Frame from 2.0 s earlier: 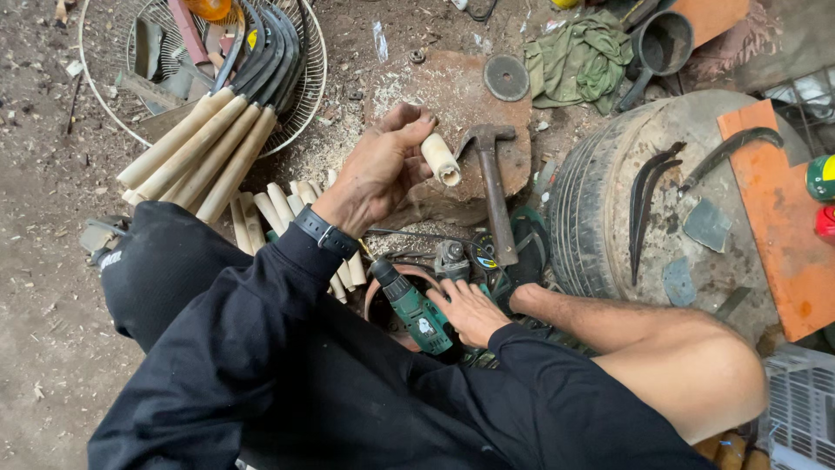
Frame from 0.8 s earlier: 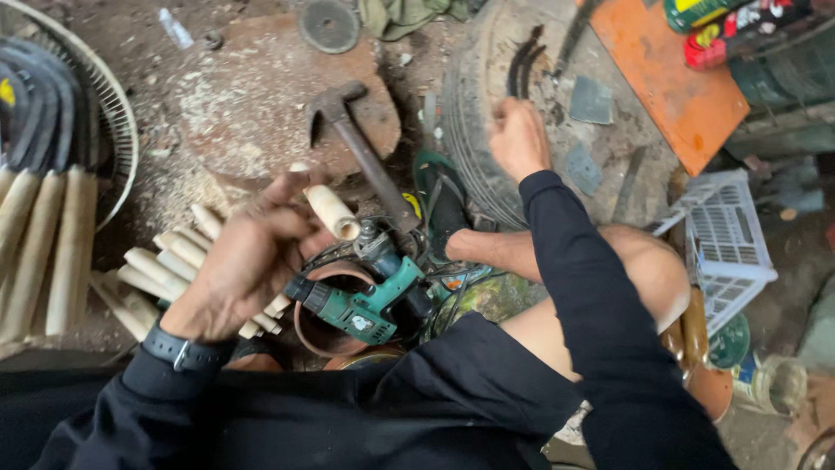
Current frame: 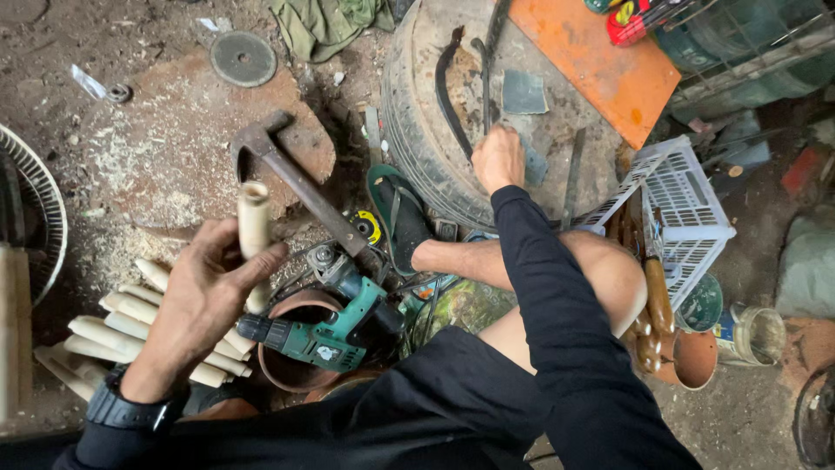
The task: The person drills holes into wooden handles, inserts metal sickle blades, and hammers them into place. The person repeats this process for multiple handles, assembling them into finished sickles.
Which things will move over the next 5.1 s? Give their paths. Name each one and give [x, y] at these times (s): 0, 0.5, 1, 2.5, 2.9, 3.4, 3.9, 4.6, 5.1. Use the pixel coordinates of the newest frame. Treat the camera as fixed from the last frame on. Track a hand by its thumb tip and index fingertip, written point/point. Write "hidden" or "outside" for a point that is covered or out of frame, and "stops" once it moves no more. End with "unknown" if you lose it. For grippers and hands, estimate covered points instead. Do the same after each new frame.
pale wooden handle: [254, 242] [227, 231] [174, 251] [178, 272] [157, 287] [146, 293] [146, 263] [175, 203] [177, 200]
curved metal sickle blade: [487, 91] [250, 94] hidden hidden hidden hidden hidden outside hidden
left hand: [276, 255]/[271, 244] [275, 246]/[272, 234] [215, 253]/[210, 222] [212, 263]/[191, 267] [208, 259]/[191, 260] [203, 257]/[172, 246] [200, 229]/[171, 240] [210, 195]/[191, 192] [210, 206]/[193, 205]
right hand: [484, 140]/[490, 138] [308, 198]/[305, 167] [231, 175]/[224, 158] [195, 185]/[194, 165] [182, 185]/[185, 164] [168, 217]/[166, 194] [137, 199]/[137, 177] [152, 171]/[145, 151] [147, 151]/[129, 149]

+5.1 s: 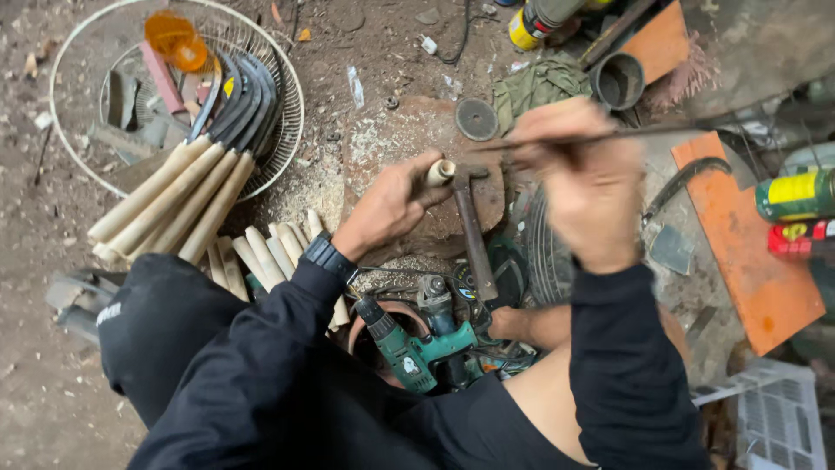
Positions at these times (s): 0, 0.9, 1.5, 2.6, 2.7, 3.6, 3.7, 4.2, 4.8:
pale wooden handle: [432, 176] [436, 184] [443, 182] [426, 209] [427, 204] [384, 245] [384, 247] [372, 250] [368, 251]
curved metal sickle blade: [639, 132] [569, 95] [546, 95] [407, 0] outside [278, 29] [278, 33] [286, 41] [294, 40]
left hand: [449, 193]/[439, 186] [466, 192]/[443, 172] [456, 182]/[450, 164] [451, 136]/[440, 142] [445, 123]/[439, 137] [281, 29]/[313, 52] [278, 27]/[311, 51] [243, 7]/[323, 32] [244, 12]/[325, 30]
right hand: [517, 149]/[518, 144] [472, 155]/[477, 149] [476, 146]/[476, 142] [462, 192]/[440, 176] [435, 222]/[413, 221] [377, 277]/[370, 272] [375, 279]/[371, 275] [393, 250]/[352, 262] [374, 278]/[359, 259]

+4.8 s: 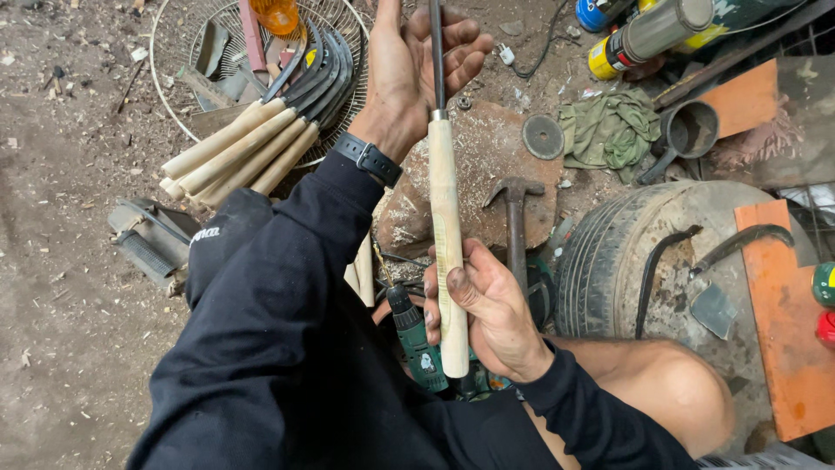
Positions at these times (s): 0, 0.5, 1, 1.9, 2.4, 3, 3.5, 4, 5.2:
pale wooden handle: [447, 243] [453, 240] [458, 241] [475, 232] [480, 236] [469, 255] [465, 258] [460, 259] [469, 245]
curved metal sickle blade: [434, 23] [432, 31] [438, 33] [421, 38] [452, 46] [420, 26] [421, 43] [426, 42] outside
left hand: outside/[454, 20] outside/[453, 16] outside/[457, 30] outside/[428, 10] [457, 10]/[461, 30] outside/[445, 24] [397, 2]/[434, 36] [420, 12]/[437, 45] outside
right hand: [453, 270]/[432, 248] [445, 264]/[428, 249] [429, 275]/[433, 271] [479, 230]/[452, 245] [486, 224]/[460, 251] [494, 248]/[436, 208] [475, 246]/[434, 212] [445, 240]/[430, 225] [450, 254]/[461, 216]

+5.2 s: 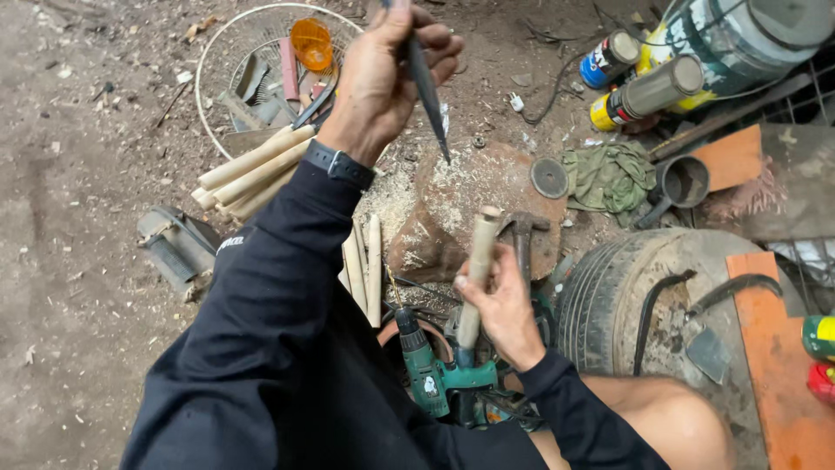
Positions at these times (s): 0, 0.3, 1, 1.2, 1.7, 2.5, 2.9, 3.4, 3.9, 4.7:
pale wooden handle: [478, 274] [483, 285] [472, 290] [473, 291] [479, 292] [503, 308] [510, 306] [490, 296] [491, 274] [508, 240]
curved metal sickle blade: [411, 46] [433, 44] [455, 79] [464, 94] [475, 95] [479, 94] [482, 106] [483, 115] [529, 124] [568, 141]
left hand: [395, 2]/[419, 22] [433, 17]/[455, 32] [461, 38]/[477, 63] [467, 48]/[482, 75] [481, 88]/[495, 113] [451, 68]/[490, 93] [438, 73]/[481, 103] [477, 97]/[486, 94] [549, 154]/[550, 149] [577, 207]/[584, 188]
right hand: [460, 282]/[471, 247] [472, 270]/[477, 246] [481, 256]/[455, 252] [483, 255]/[456, 250] [500, 247]/[459, 258] [510, 247]/[469, 250] [557, 229]/[468, 237] [497, 244]/[465, 246] [465, 241]/[470, 248] [496, 217]/[496, 208]

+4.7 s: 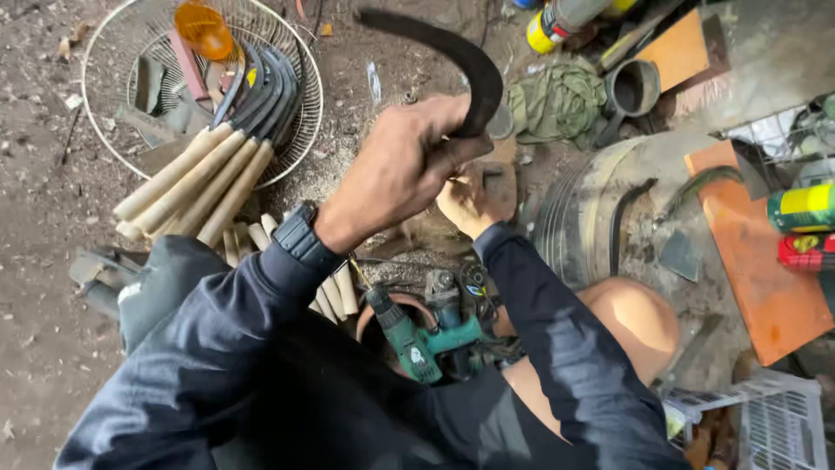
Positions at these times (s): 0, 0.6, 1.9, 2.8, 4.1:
curved metal sickle blade: [475, 65] [524, 104] [569, 78] [565, 106] [523, 87]
left hand: [477, 138]/[479, 115] [470, 146]/[475, 115] [480, 127]/[497, 70] [500, 147]/[520, 110] [489, 124]/[508, 90]
right hand: [437, 167]/[437, 157] [425, 190]/[434, 155] [431, 182]/[436, 151] [440, 186]/[436, 149] [434, 173]/[430, 146]

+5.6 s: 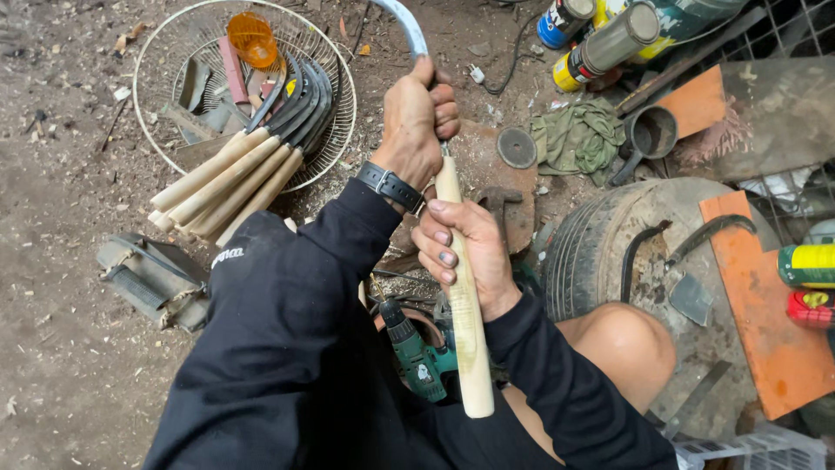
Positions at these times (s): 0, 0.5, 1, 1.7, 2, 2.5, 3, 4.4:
pale wooden handle: [463, 281] [469, 273] [479, 297] [466, 234] [465, 225] [347, 177] [321, 158] [300, 130]
curved metal sickle blade: [417, 46] [424, 60] [368, 68] [439, 167] [438, 167] [427, 172] stops
green cordless drill: [416, 364] [416, 364] [416, 364] [416, 364] [416, 364] [418, 357] [413, 357] [463, 307]
left hand: [419, 58]/[435, 81] [397, 47]/[446, 81] outside/[351, 25] [414, 178]/[423, 162] [427, 160]/[422, 141] [341, 151]/[354, 160] [309, 128]/[320, 139] [291, 75]/[291, 91]
right hand: [442, 202]/[438, 210] [466, 189]/[428, 191] [463, 211]/[439, 228] [460, 256]/[463, 226] [464, 250]/[464, 221] [442, 361]/[418, 312] [457, 363]/[426, 332] [456, 354]/[455, 335]

